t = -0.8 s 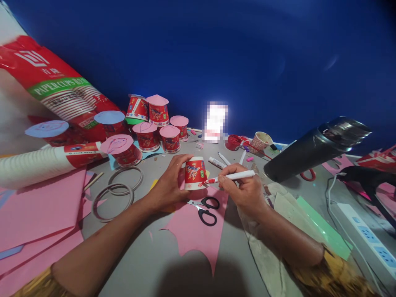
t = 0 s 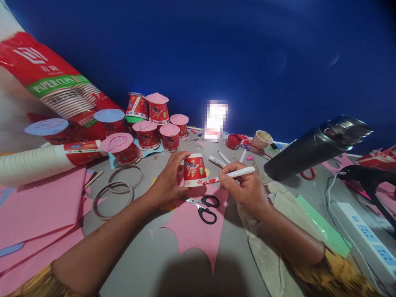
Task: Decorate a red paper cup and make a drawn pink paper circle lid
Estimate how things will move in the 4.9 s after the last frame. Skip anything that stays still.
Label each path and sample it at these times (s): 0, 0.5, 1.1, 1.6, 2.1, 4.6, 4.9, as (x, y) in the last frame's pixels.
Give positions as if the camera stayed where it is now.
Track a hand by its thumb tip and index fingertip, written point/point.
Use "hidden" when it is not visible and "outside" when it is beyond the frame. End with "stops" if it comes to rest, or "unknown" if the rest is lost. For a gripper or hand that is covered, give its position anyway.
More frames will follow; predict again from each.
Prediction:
white marker with red tip: (231, 175) (232, 174) (235, 171) (233, 176) (232, 176) (222, 175) (223, 182)
left hand: (191, 185)/(193, 155) (191, 185)/(193, 155) (197, 187)/(188, 154) (202, 190)/(191, 156) (202, 189)/(190, 155) unknown
right hand: (219, 176)/(220, 182) (220, 174)/(222, 179) (225, 170)/(225, 174) (222, 175)/(222, 178) (221, 177)/(220, 181) (215, 178)/(212, 180) (216, 182)/(212, 179)

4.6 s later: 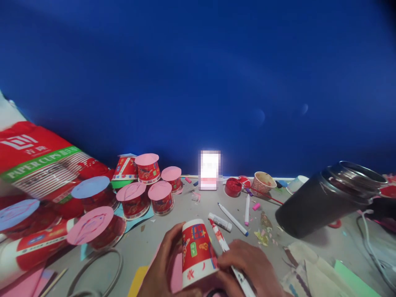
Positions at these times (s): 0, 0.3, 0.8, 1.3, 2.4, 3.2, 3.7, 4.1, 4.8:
red paper cup: (197, 252) (198, 258) (197, 261) (197, 254) (194, 263) stops
white marker with red tip: (230, 260) (234, 282) (236, 294) (256, 265) outside outside outside outside outside
right hand: (222, 267)/(218, 271) (225, 279)/(218, 279) (220, 293)/(215, 291) (246, 262)/(239, 262) outside outside outside outside outside

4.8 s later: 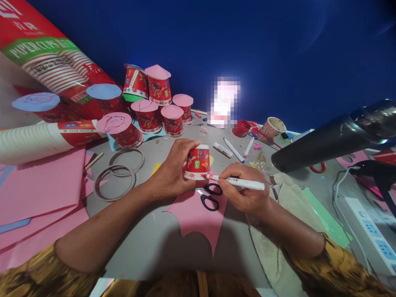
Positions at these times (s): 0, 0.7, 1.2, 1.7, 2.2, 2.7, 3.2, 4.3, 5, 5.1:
red paper cup: (197, 163) (197, 163) (197, 163) (198, 164) (197, 164) (197, 164) (198, 164) (198, 152) stops
white marker with red tip: (236, 181) (235, 183) (236, 185) (234, 186) (236, 185) (238, 183) (237, 182) (230, 167) stops
left hand: (205, 180)/(204, 146) (205, 180)/(205, 147) (206, 181)/(205, 146) (206, 182)/(206, 147) (206, 181)/(205, 147) (207, 182)/(205, 146) (207, 182)/(206, 146) (195, 168)/(194, 140) (197, 169)/(194, 138) (193, 168)/(192, 136)
right hand: (222, 177)/(220, 185) (220, 177)/(219, 185) (221, 180)/(219, 187) (219, 182)/(217, 189) (222, 180)/(219, 187) (223, 178)/(221, 187) (223, 177)/(221, 185) (222, 164)/(217, 160) stops

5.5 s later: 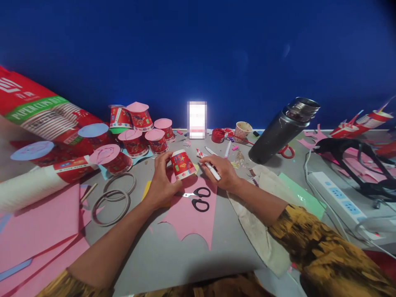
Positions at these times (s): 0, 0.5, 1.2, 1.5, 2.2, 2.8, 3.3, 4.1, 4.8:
red paper cup: (183, 165) (186, 163) (179, 158) (180, 158) (179, 158) (180, 158) (180, 157) (182, 160) (181, 173)
white marker with red tip: (209, 166) (211, 164) (209, 154) (209, 159) (232, 137) (233, 149) stops
white marker with blue end: (211, 152) (211, 152) (211, 152) (211, 152) (211, 152) (211, 152) (216, 145) (215, 147) (211, 163)
left hand: (181, 180)/(175, 155) (186, 175)/(183, 150) (183, 168)/(173, 145) (186, 168)/(174, 144) (182, 167)/(172, 145) (185, 166)/(173, 145) (184, 167)/(174, 146) (180, 174)/(177, 148) (190, 187)/(180, 157)
right hand: (204, 167)/(199, 164) (205, 165)/(200, 162) (210, 165)/(201, 151) (211, 164)/(201, 157) (235, 148)/(229, 147) (219, 159)/(220, 159) (219, 153)/(219, 155) (219, 146)/(227, 148) (208, 165)/(209, 171)

